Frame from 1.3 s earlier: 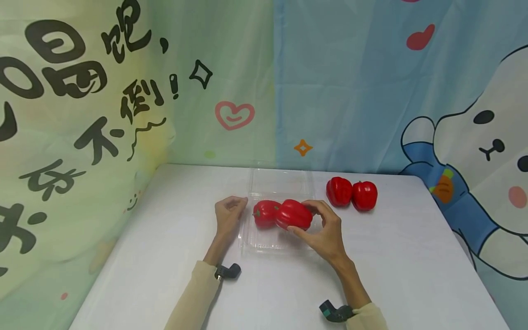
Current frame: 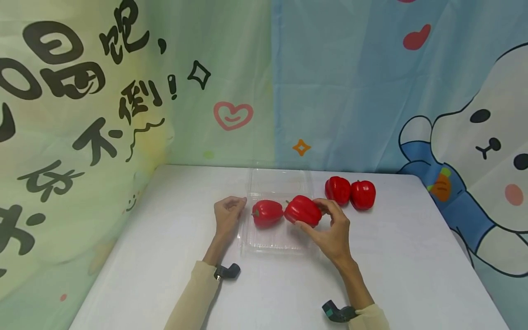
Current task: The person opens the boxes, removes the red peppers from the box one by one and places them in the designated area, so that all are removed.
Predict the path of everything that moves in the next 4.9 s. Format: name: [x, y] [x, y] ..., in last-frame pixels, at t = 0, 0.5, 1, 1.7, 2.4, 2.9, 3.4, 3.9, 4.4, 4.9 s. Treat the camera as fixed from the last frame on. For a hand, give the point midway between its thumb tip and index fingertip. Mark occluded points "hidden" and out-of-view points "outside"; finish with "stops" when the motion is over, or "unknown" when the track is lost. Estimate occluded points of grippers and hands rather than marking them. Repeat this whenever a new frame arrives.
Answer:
red bell pepper: [303, 212] [308, 211] [313, 210] [321, 207] [331, 208] [335, 208] [339, 209] [342, 213] [344, 214] [344, 217]
right hand: [315, 209] [320, 209] [326, 208] [334, 206] [344, 205] [349, 205] [351, 208] [354, 209] [355, 211] [354, 215]

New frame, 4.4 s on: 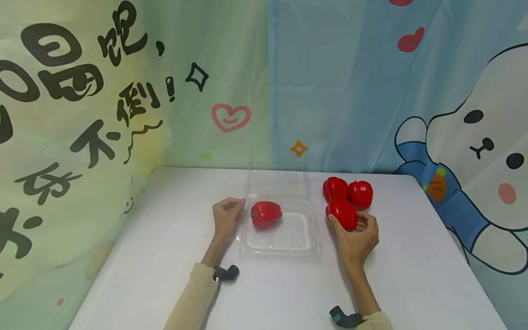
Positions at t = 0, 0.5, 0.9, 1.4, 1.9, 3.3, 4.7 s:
right hand: [352, 212] [352, 215] [352, 217] [352, 219] [351, 221] [348, 208] [290, 208]

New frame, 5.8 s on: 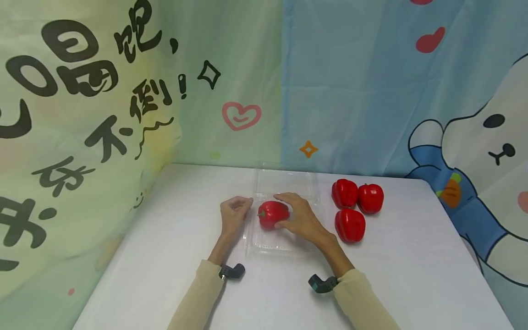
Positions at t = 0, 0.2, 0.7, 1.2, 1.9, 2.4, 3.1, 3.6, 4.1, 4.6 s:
red bell pepper: [273, 214] [273, 214] [273, 214] [276, 213] [285, 208] [293, 205] [300, 205] [303, 205] [310, 205] [317, 205]
right hand: [284, 209] [283, 209] [285, 212] [286, 212] [294, 206] [302, 203] [310, 202] [313, 202] [319, 202] [328, 202]

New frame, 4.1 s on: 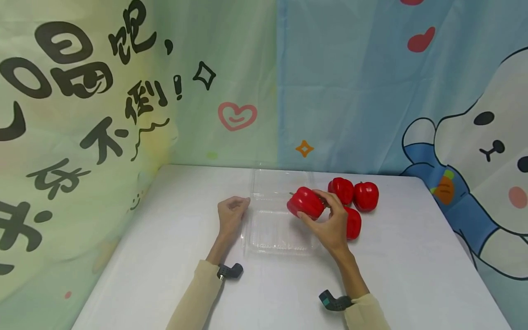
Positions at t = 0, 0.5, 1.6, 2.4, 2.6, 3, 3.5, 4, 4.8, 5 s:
red bell pepper: [306, 204] [313, 204] [326, 204] [337, 204] [340, 204] [347, 204] [358, 206] [367, 208] [378, 214] [378, 217]
right hand: [316, 201] [324, 201] [337, 201] [350, 199] [352, 200] [358, 201] [369, 202] [379, 203] [390, 209] [391, 212]

